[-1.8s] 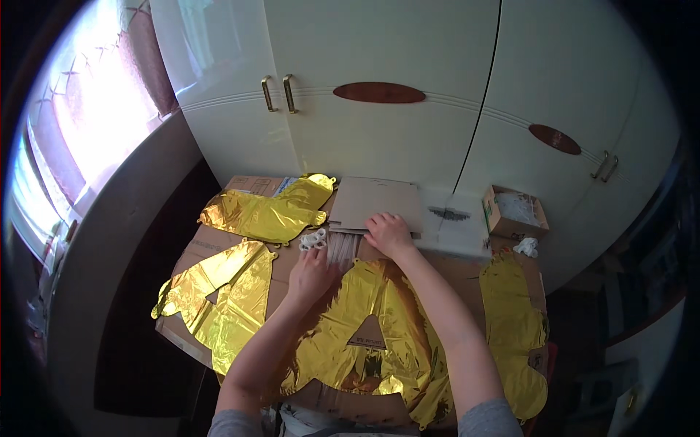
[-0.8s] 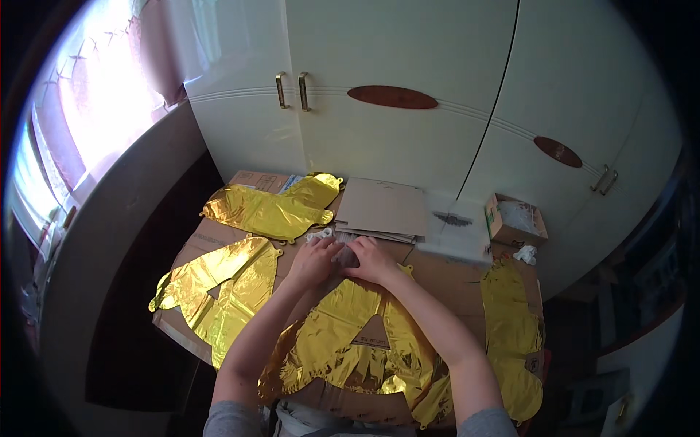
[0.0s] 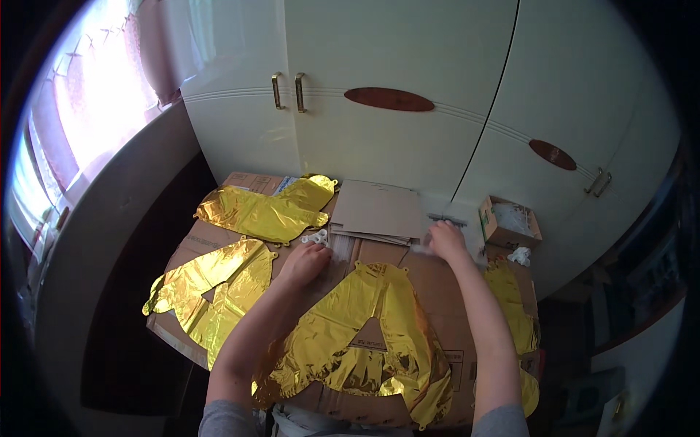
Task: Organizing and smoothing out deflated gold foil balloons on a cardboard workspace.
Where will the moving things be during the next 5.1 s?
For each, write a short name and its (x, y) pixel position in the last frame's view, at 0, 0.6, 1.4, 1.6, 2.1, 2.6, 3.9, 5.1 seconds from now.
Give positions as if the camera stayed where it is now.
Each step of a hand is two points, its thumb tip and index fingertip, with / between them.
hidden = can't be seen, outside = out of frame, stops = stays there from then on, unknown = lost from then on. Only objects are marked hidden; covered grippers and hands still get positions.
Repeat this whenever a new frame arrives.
gold foil letter balloon with red valve dot: (514, 317) (514, 317) (514, 317) (514, 317) (514, 317) (514, 317) (514, 317) (527, 337)
left hand: (325, 261)/(330, 254) (321, 260)/(327, 248) (323, 265)/(325, 255) (324, 263)/(326, 254) (321, 269)/(326, 254) (358, 348)/(365, 331) (460, 371)/(472, 354) (479, 379)/(481, 371)
right hand: (434, 240)/(432, 233) (347, 264)/(342, 255) (333, 265)/(328, 249) (336, 262)/(333, 243) (341, 256)/(344, 239) unknown

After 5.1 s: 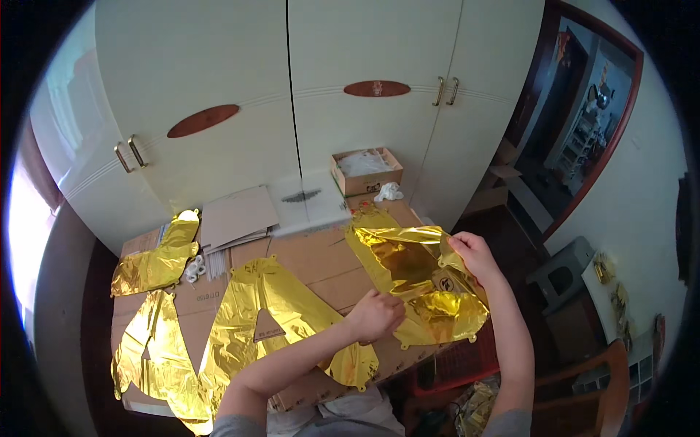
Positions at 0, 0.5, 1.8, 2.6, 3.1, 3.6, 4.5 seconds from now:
gold foil letter balloon with red valve dot: (421, 262) (431, 222) (367, 358) (279, 328) (285, 324) (291, 328) (291, 328)
left hand: (398, 321)/(397, 313) (398, 280)/(393, 247) (368, 325)/(356, 313) (244, 281)/(228, 264) (273, 317)/(261, 285) (277, 323)/(264, 290) (283, 321)/(271, 289)
right hand: (449, 240)/(447, 247) (472, 209)/(469, 211) (352, 412)/(348, 405) (312, 384)/(308, 371) (343, 325)/(342, 306) (349, 337)/(355, 315) (371, 328)/(374, 313)

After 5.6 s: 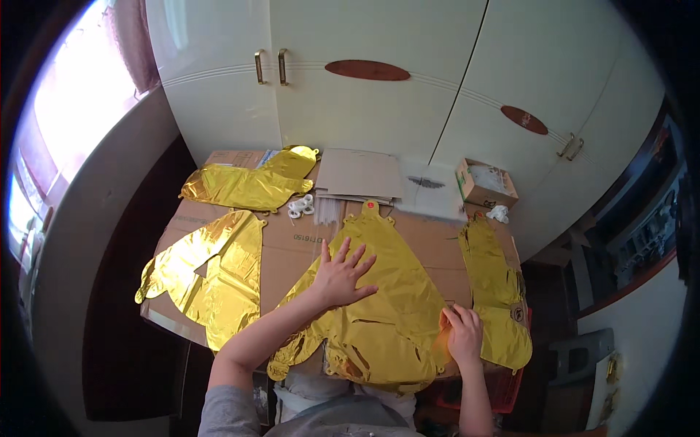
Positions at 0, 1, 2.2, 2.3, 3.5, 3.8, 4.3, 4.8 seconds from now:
gold foil Y-shaped balloon: (254, 184) (254, 184) (249, 182) (251, 182) (250, 182) (251, 182) (258, 178) (233, 119)
left hand: (375, 289)/(372, 255) (260, 201)/(266, 197) (258, 194)/(258, 194) (256, 194)/(256, 194) (262, 195)/(259, 195) (260, 195)/(256, 195) (241, 184)/(239, 186) (176, 164)/(175, 156)
right hand: (453, 323)/(448, 312) (274, 213)/(278, 210) (275, 201)/(262, 187) (279, 201)/(259, 185) (272, 189)/(273, 184) (272, 200)/(276, 194) (291, 186)/(304, 171) (291, 186)/(302, 166)

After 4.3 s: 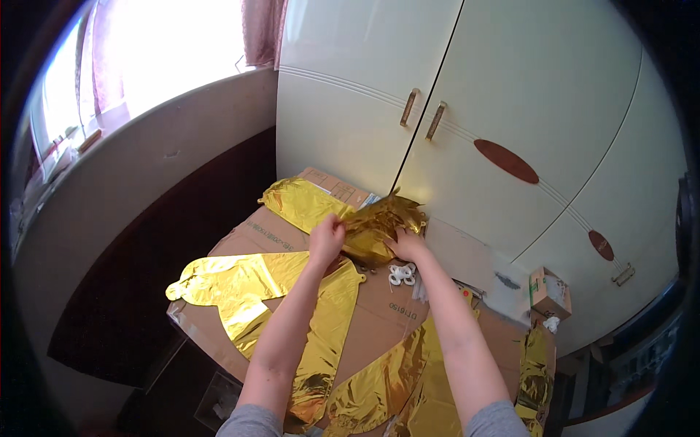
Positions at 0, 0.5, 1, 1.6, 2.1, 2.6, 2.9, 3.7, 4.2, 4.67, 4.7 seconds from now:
gold foil Y-shaped balloon: (355, 219) (378, 154) (434, 249) (495, 355) (513, 405) (450, 395) (453, 391) stops
left hand: (343, 222)/(337, 222) (303, 177)/(306, 167) (391, 217)/(393, 214) (426, 326)/(430, 317) (461, 318)/(477, 313) (419, 360)/(434, 354) (431, 380)/(445, 359) (429, 392)/(446, 365) stops
right hand: (385, 240)/(399, 228) (384, 240)/(401, 223) (449, 271)/(517, 250) (562, 369)/(572, 364) outside outside outside outside outside stops

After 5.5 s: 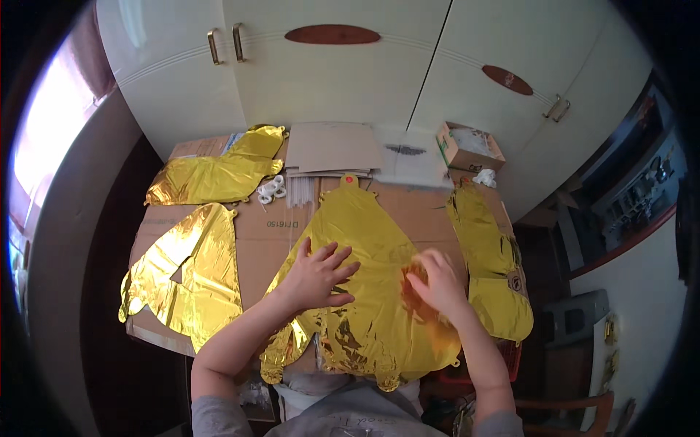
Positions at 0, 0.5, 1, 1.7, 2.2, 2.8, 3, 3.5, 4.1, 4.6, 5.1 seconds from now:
gold foil Y-shaped balloon: (377, 293) (379, 291) (376, 292) (373, 295) (370, 299) (369, 304) (369, 306) (368, 302) (373, 316) stops
right hand: (410, 277)/(417, 259) (403, 262)/(412, 251) (411, 278)/(405, 262) (386, 291)/(383, 260) (386, 300)/(381, 247) (382, 296)/(382, 237) (382, 296)/(383, 236) (383, 297)/(381, 234) (302, 284)/(276, 269) (240, 317)/(215, 306) (230, 320)/(204, 300)

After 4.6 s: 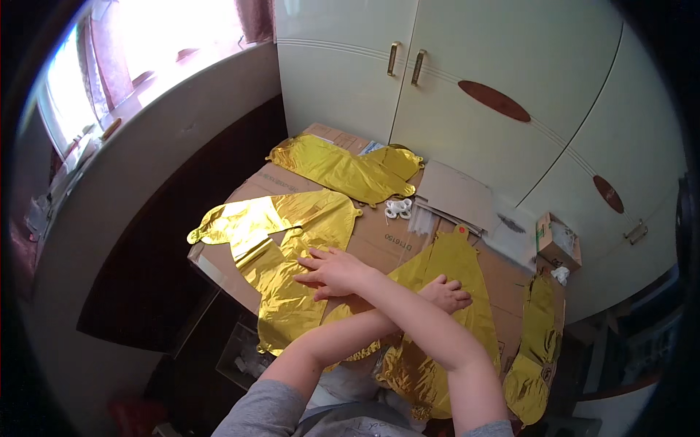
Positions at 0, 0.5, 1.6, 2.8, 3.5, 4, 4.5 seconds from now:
gold foil Y-shaped balloon: (429, 355) (429, 355) (429, 355) (428, 339) (427, 346) stops
left hand: (451, 318)/(468, 301) (446, 330)/(468, 300) (446, 333)/(466, 298) (446, 334)/(467, 300) (439, 341)/(467, 299) stops
right hand: (316, 299)/(297, 279) (309, 298)/(292, 269) (455, 423)/(455, 423) (394, 400)/(400, 398) (482, 398)/(471, 379) (437, 390)/(453, 366) (418, 387)/(430, 367)

